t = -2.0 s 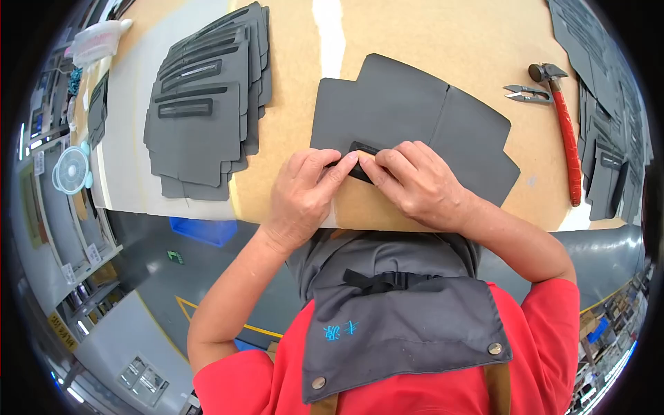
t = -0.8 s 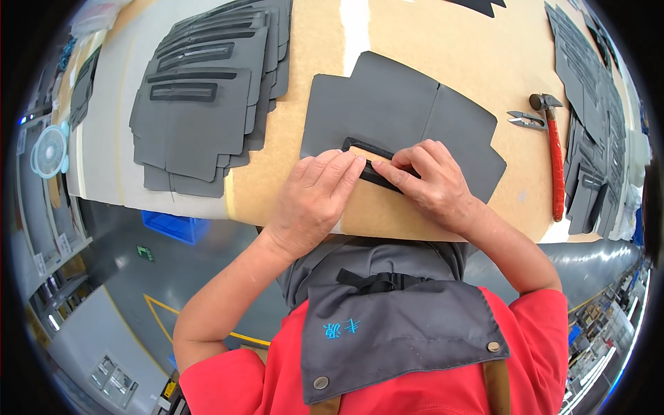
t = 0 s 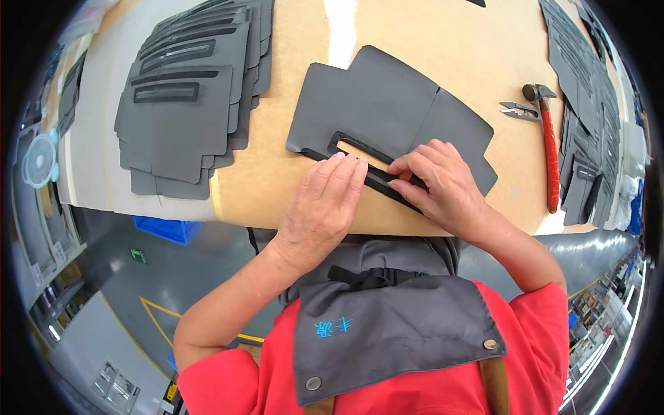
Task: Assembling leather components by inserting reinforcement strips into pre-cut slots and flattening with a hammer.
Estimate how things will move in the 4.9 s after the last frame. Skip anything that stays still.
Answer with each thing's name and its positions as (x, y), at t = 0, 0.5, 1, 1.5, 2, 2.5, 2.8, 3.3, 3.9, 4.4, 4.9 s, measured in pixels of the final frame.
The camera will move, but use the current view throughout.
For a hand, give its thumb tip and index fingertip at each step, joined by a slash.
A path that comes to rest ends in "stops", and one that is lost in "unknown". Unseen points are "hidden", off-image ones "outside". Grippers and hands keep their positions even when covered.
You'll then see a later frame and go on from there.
grey slotted leather panel with black reverse: (394, 122) (393, 123) (390, 128) (392, 132) (394, 136) stops
left hand: (345, 196)/(362, 162) (346, 198)/(367, 166) (353, 208)/(377, 178) (360, 212)/(379, 181) (355, 214)/(383, 187) (350, 213)/(383, 187) (350, 216)/(389, 186) (365, 219)/(393, 188) (387, 227)/(411, 199) (392, 232)/(420, 206) (392, 231)/(420, 210)
right hand: (399, 184)/(398, 173) (405, 190)/(390, 174) (406, 193)/(399, 182) (414, 203)/(402, 185) (416, 211)/(402, 187) (418, 209)/(407, 190) (421, 211)/(409, 192) (429, 209)/(416, 191) (439, 215)/(429, 202) (447, 218)/(438, 207) (441, 236)/(438, 219)

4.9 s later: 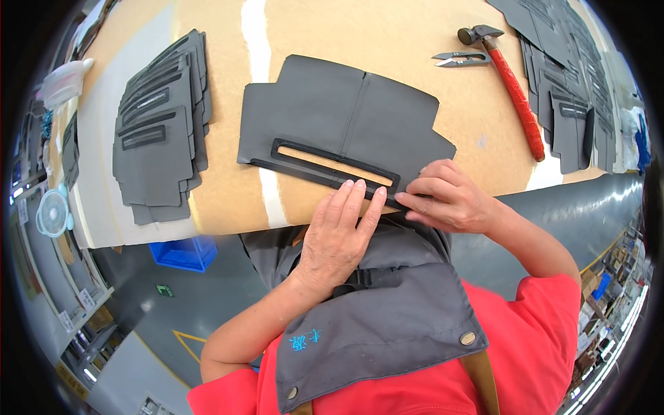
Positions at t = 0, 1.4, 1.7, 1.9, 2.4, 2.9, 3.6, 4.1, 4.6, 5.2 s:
grey slotted leather panel with black reverse: (347, 127) (352, 96) (345, 99) (348, 97) (354, 164) outside stops
red-handled hammer: (510, 83) (407, 136) (443, 122) (518, 105) (524, 112) stops
grey slotted leather panel with black reverse: (154, 155) (154, 155) (154, 155) (154, 155) (154, 155) (156, 158) (160, 163) (257, 123) (342, 153) (334, 150)
left hand: (359, 217)/(381, 190) (352, 195)/(336, 157) (343, 194)/(328, 158) (327, 184)/(309, 146) (295, 234)/(298, 217) outside (104, 170)/(102, 161) (191, 152)/(178, 133) (311, 144)/(296, 106) (309, 148)/(290, 102)
right hand: (414, 212)/(401, 195) (439, 153)/(400, 120) (463, 149)/(451, 109) (511, 132)/(524, 93) (419, 227)/(417, 215) outside (195, 120)/(197, 106) (362, 65)/(353, 53) (325, 94)/(332, 90) (320, 99)/(311, 91)

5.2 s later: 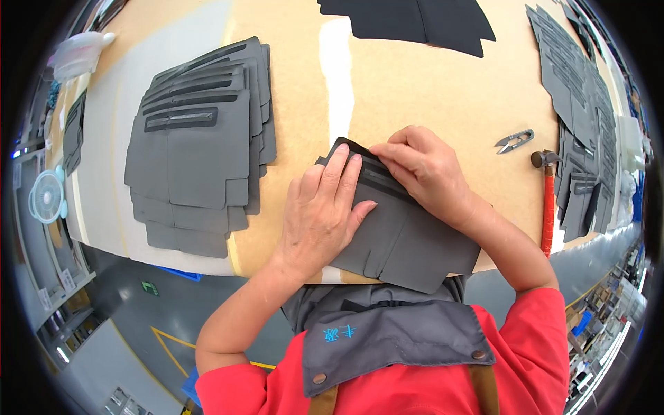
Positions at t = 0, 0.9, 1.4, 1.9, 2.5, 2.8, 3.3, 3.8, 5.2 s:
grey slotted leather panel with black reverse: (399, 220) (393, 221) (398, 221) (399, 230) (400, 234) (399, 234) (398, 235) (396, 234) (397, 242)
left hand: (365, 205)/(358, 157) (366, 209)/(359, 167) (372, 190)/(357, 143) (375, 193)/(363, 152) (396, 205)/(386, 165) (403, 208)/(395, 167) (410, 216)/(408, 176) (409, 219)/(409, 179) (432, 236)/(432, 196)
right hand: (388, 161)/(381, 150) (379, 171)/(352, 142) (400, 172)/(380, 153) (407, 174)/(386, 158) (418, 183)/(406, 169) (424, 183)/(418, 166) (432, 198)/(423, 178) (437, 199)/(425, 184) (458, 219)/(445, 207)

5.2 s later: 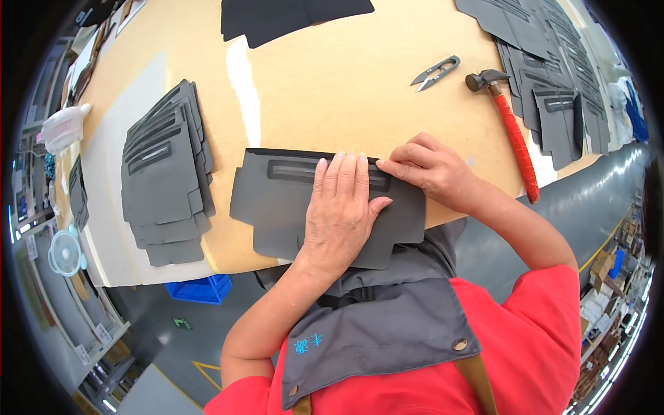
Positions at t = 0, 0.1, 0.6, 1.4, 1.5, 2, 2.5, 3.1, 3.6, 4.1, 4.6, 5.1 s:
grey slotted leather panel with black reverse: (328, 207) (330, 206) (330, 207) (352, 173) (358, 173) (355, 175) (351, 169) (343, 164) (342, 161) (341, 162) (348, 169) (349, 158)
metal thread snips: (436, 73) (436, 73) (436, 73) (372, 81) (346, 110) (342, 129) (351, 136) (333, 147) (334, 177) (336, 166) (345, 138) (346, 128)
left hand: (384, 198)/(366, 157) (388, 201)/(372, 159) (384, 197)/(378, 158) (300, 167)/(304, 162) (308, 168)/(311, 163) (300, 177)/(307, 177) (304, 168)/(311, 169) (296, 169)/(307, 170) (297, 168)/(310, 169) (298, 166)/(310, 170) (300, 140)/(306, 153) (277, 146)/(288, 154)
right hand: (409, 174)/(384, 164) (413, 174)/(392, 160) (421, 170)/(398, 157) (373, 95)/(366, 96) (342, 124)/(333, 128) (336, 140)/(334, 141) (332, 145)/(334, 137) (347, 159)/(342, 131) (365, 183)/(346, 158) (354, 169)/(350, 145) (323, 142)/(339, 144) (321, 134)/(348, 139)

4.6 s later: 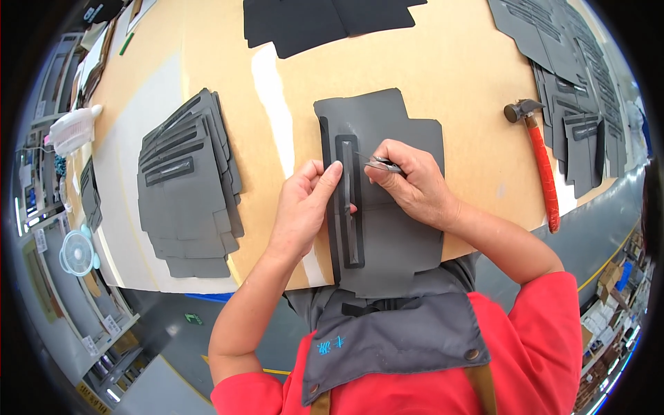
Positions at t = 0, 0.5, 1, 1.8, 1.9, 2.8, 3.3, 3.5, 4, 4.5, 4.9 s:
grey slotted leather panel with black reverse: (384, 195) (388, 188) (371, 192) (376, 190) (376, 191) (376, 194) (345, 180) (339, 171) (343, 179) (361, 177) (363, 178)
metal thread snips: (383, 164) (385, 154) (374, 131) (360, 197) (360, 197) (358, 197) (370, 206) (360, 185) (371, 154) (373, 234) (372, 235)
left hand: (336, 162)/(341, 175) (312, 169)/(322, 176) (316, 183)/(323, 180) (329, 206)/(337, 196) (329, 206)/(336, 197) (329, 209)/(337, 198) (290, 200)/(304, 209) (292, 213)/(311, 223) (311, 222)/(328, 228) (328, 228)/(337, 228) (333, 233)/(339, 234)
right hand: (362, 169)/(376, 169) (362, 162)/(387, 166) (366, 158)/(359, 160) (374, 199)/(361, 205) (374, 199)/(362, 206) (373, 202)/(365, 212) (356, 227)/(356, 201) (343, 206)/(354, 189) (366, 178)/(359, 173) (387, 238)/(380, 243) (385, 238)/(380, 246)

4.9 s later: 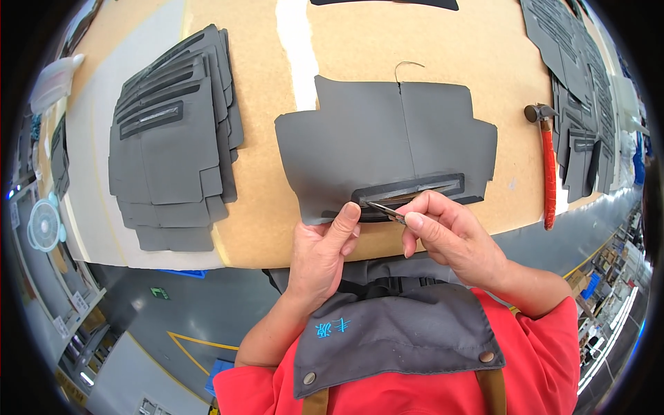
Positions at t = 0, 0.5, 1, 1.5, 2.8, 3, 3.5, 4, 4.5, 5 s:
grey slotted leather panel with black reverse: (387, 148) (389, 150) (389, 151) (390, 137) (399, 197) (393, 195) (392, 196) (391, 195) (392, 196) (407, 186)
metal thread snips: (388, 212) (387, 212) (385, 212) (460, 149) (415, 115) (409, 154) (396, 158) (394, 160) (410, 154) (399, 170)
left hand: (348, 205)/(352, 207) (354, 210)/(353, 205) (355, 212)/(352, 207) (346, 96)/(325, 102) (368, 166)/(364, 150) (363, 166)/(361, 157) (373, 172)/(369, 163) (375, 174)/(370, 165) (366, 168)/(362, 159) (355, 163)/(358, 158)
right hand: (410, 215)/(398, 224) (408, 216)/(396, 224) (406, 217)/(396, 226) (440, 176)/(441, 178) (405, 126)/(406, 116) (428, 155)/(410, 143) (411, 158)/(399, 160) (411, 158)/(399, 160) (421, 156)/(410, 159) (418, 174)/(404, 177)

